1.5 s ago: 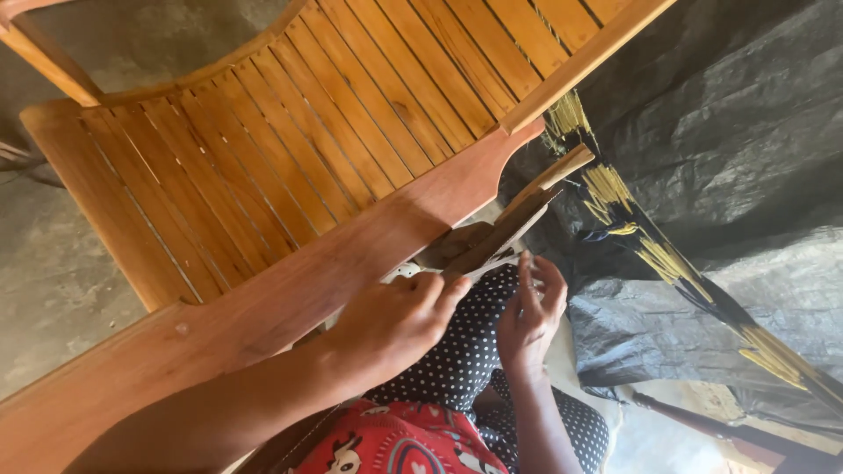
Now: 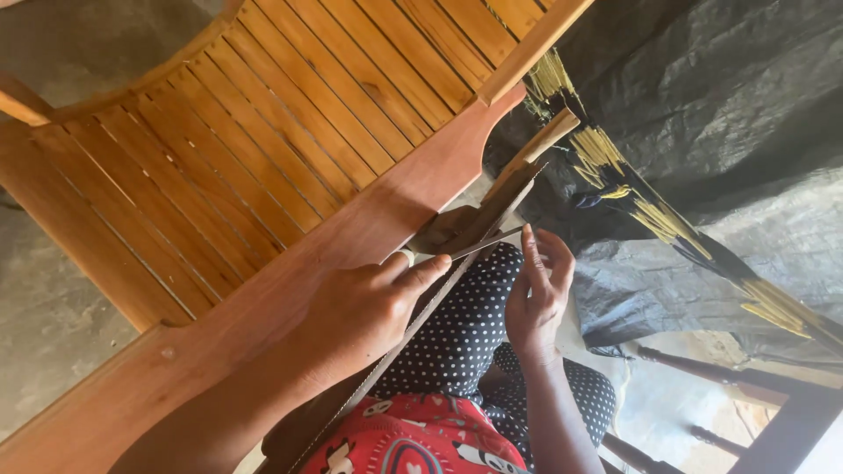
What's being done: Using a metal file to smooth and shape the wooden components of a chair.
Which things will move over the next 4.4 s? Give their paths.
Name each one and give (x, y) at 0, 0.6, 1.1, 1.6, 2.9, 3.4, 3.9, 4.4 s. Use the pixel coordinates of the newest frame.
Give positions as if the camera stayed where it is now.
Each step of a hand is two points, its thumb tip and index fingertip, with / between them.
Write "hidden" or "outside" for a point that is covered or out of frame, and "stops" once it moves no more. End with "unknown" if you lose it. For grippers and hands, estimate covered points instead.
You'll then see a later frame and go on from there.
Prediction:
slim metal file with handle: (472, 249) (471, 246) (468, 243) (472, 239) (467, 254) (474, 245) (452, 243) (464, 240)
left hand: (407, 295)/(444, 259) (405, 282)/(447, 253) (403, 279)/(444, 250) (411, 271)/(445, 242) (394, 264)/(426, 245) (402, 271)/(450, 247) (375, 272)/(427, 245) (396, 258)/(439, 235)
right hand: (532, 269)/(525, 229) (531, 268)/(530, 229) (528, 272)/(528, 230) (530, 268)/(533, 228) (521, 280)/(532, 254) (519, 280)/(533, 240) (505, 280)/(507, 235) (520, 275)/(521, 241)

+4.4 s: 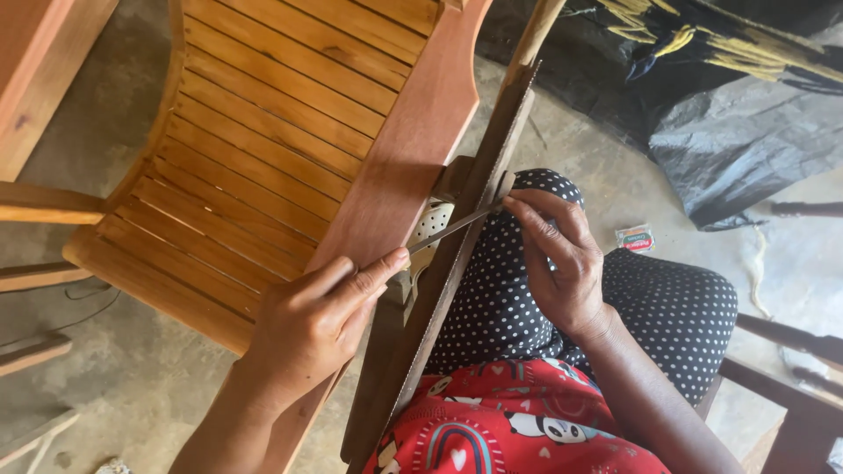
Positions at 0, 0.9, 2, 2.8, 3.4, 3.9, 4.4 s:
slim metal file with handle: (443, 233) (447, 237) (467, 247) (472, 253) (479, 243) (472, 244) (450, 265)
left hand: (378, 288)/(402, 250) (376, 289)/(407, 258) (410, 296)/(428, 265) (419, 291)/(444, 265) (418, 306)/(454, 272) (410, 315)/(452, 276) (390, 336)/(438, 291)
right hand: (531, 232)/(510, 200) (530, 234)/(514, 208) (557, 233)/(549, 217) (534, 228)/(527, 222) (531, 199)/(532, 195) (522, 199)/(530, 187) (495, 219)/(498, 209)

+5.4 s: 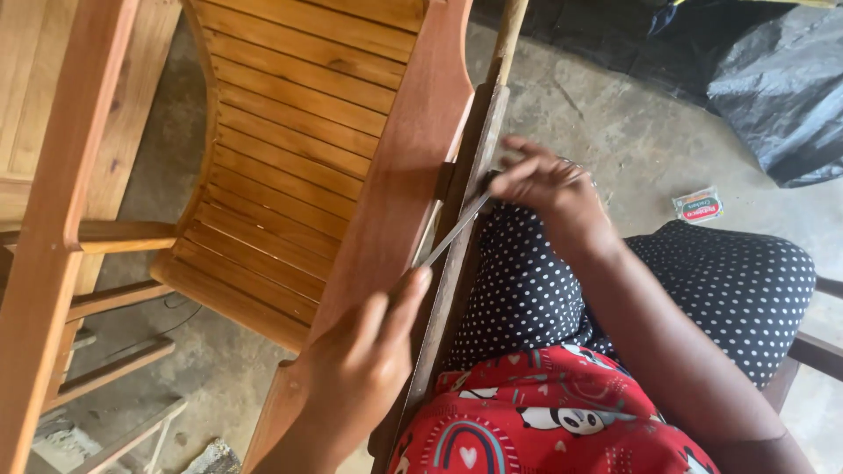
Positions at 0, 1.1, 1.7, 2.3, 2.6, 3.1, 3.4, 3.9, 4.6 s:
slim metal file with handle: (448, 240) (449, 229) (431, 264) (442, 258) (423, 284) (452, 238) (418, 277) (424, 261) (462, 225)
left hand: (392, 319)/(418, 271) (396, 294)/(417, 254) (376, 328)/(400, 293) (382, 334)/(409, 292) (368, 355)/(395, 313) (390, 313)/(419, 265) (363, 356)/(387, 307) (370, 333)/(392, 290) (408, 287)/(426, 249)
right hand: (502, 187)/(502, 183) (507, 185)/(512, 184) (481, 223)/(487, 217) (493, 215)/(502, 208) (474, 240)/(483, 229) (504, 189)/(509, 180) (465, 231)/(469, 224) (478, 213)/(486, 206) (530, 179)/(531, 178)

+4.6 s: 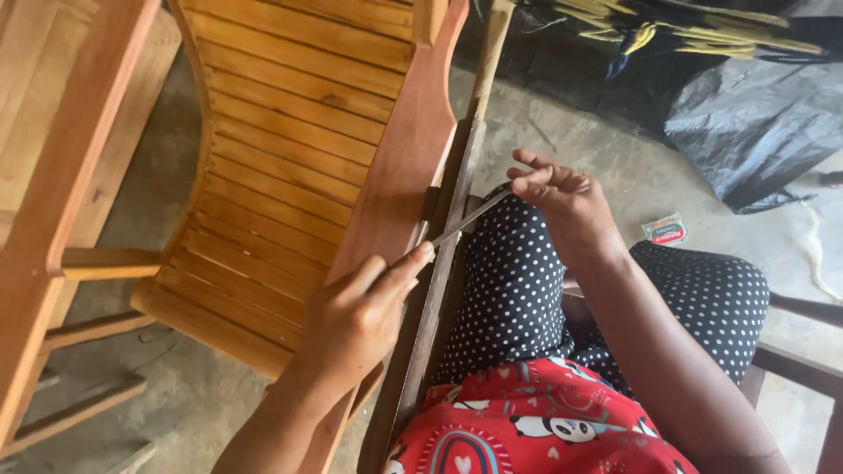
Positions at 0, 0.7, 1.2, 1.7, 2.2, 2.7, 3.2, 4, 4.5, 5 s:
slim metal file with handle: (460, 225) (455, 226) (455, 225) (444, 240) (436, 245) (453, 218) (460, 212) stops
left hand: (407, 281)/(428, 242) (402, 283)/(424, 246) (403, 279)/(423, 246) (387, 304)/(415, 268) (383, 313)/(406, 268) (390, 294)/(421, 242) (401, 291)/(428, 241) (401, 292)/(424, 248) (409, 271)/(431, 232) (411, 269)/(431, 231)
right hand: (522, 187)/(523, 186) (512, 192)/(515, 194) (512, 191)/(516, 192) (497, 200)/(501, 201) (485, 205)/(487, 198) (502, 172)/(508, 169) (511, 169)/(514, 167) (508, 171)/(512, 167) (514, 173)/(518, 173) (512, 172)/(517, 174)

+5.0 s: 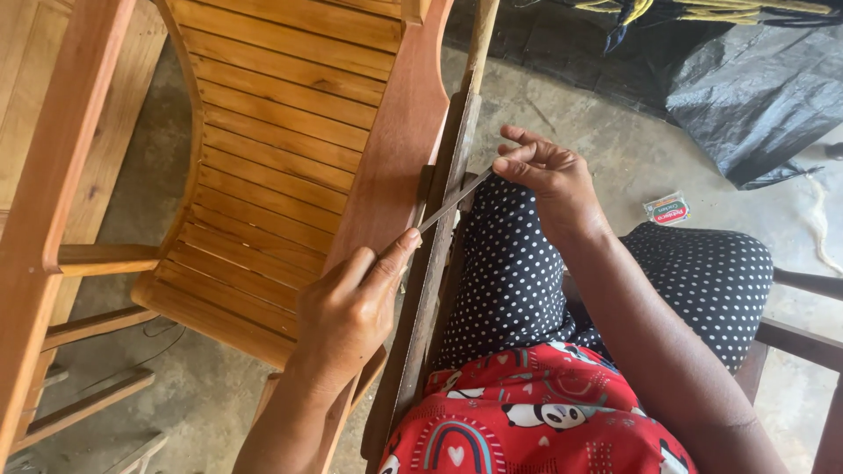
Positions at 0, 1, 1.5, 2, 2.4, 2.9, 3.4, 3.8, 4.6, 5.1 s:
slim metal file with handle: (445, 208) (423, 234) (418, 239) (439, 204) (426, 227) (407, 253) (407, 257) (423, 228) (414, 213) (410, 206)
left hand: (400, 267)/(417, 229) (363, 325)/(390, 273) (367, 323)/(389, 264) (380, 290)/(406, 234) (368, 317)/(390, 259) (350, 338)/(374, 279) (349, 345)/(373, 289) (369, 318)/(391, 263) (408, 272)/(420, 273) (408, 276)/(411, 270)
right hand: (501, 164)/(506, 166) (471, 184)/(475, 179) (463, 191)/(473, 183) (483, 149)/(504, 101) (467, 175)/(505, 104) (447, 207)/(491, 120) (448, 208)/(498, 116) (465, 176)/(498, 98) (463, 233)/(487, 157) (465, 220)/(470, 189)

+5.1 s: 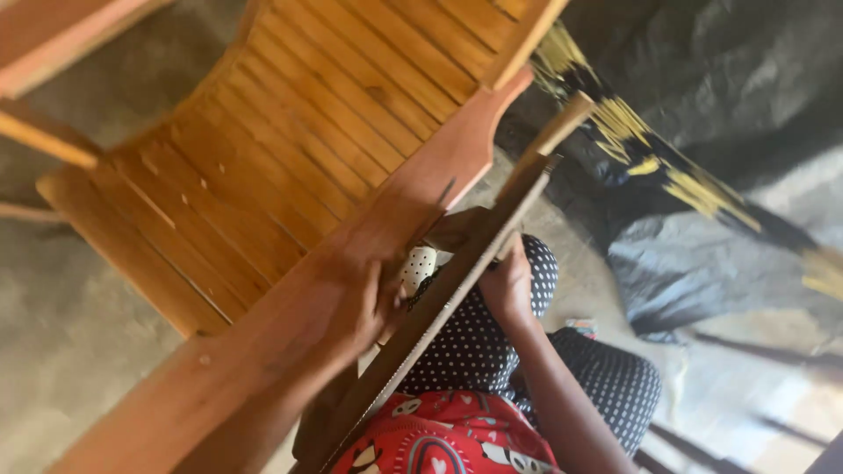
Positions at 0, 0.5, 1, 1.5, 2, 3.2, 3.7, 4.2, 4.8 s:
slim metal file with handle: (428, 221) (370, 185) (380, 181) (381, 183) (377, 182) (373, 173) (380, 146) (395, 135) (396, 135)
left hand: (397, 283)/(399, 278) (363, 229)/(347, 215) (374, 231)/(355, 218) (376, 231)/(361, 225) (373, 229)/(358, 226) (369, 220)/(352, 207) (371, 192)/(356, 184) (382, 177)/(368, 168) (382, 177)/(366, 169)
right hand: (470, 257)/(488, 233) (505, 277)/(510, 245) (485, 303)/(531, 269) (492, 326)/(540, 292) (503, 318)/(528, 278) (488, 315)/(486, 313) (444, 292)/(413, 282) (433, 309)/(412, 269) (435, 314)/(414, 277)

